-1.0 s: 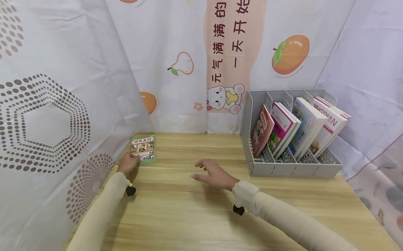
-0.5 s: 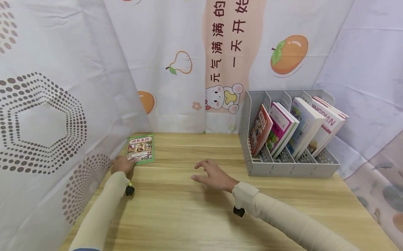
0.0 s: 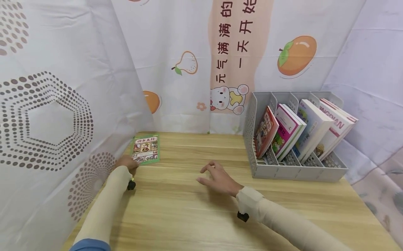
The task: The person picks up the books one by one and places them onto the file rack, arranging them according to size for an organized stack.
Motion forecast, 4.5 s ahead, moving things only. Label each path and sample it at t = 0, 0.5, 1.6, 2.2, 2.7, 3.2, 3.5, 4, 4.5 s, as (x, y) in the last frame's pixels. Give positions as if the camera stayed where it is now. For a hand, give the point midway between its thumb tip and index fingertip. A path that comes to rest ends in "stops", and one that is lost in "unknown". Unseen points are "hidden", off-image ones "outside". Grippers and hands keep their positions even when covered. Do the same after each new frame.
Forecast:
green illustrated book: (145, 149) (153, 148) (200, 147) (209, 147) (234, 136) (256, 129) (269, 127) (286, 127) (290, 127)
left hand: (137, 167) (142, 159) (187, 161) (194, 166) (208, 166) (233, 166) (249, 164) (264, 166) (263, 166)
right hand: (202, 177) (209, 175) (214, 165) (220, 165) (238, 158) (257, 153) (268, 152) (282, 152) (285, 151)

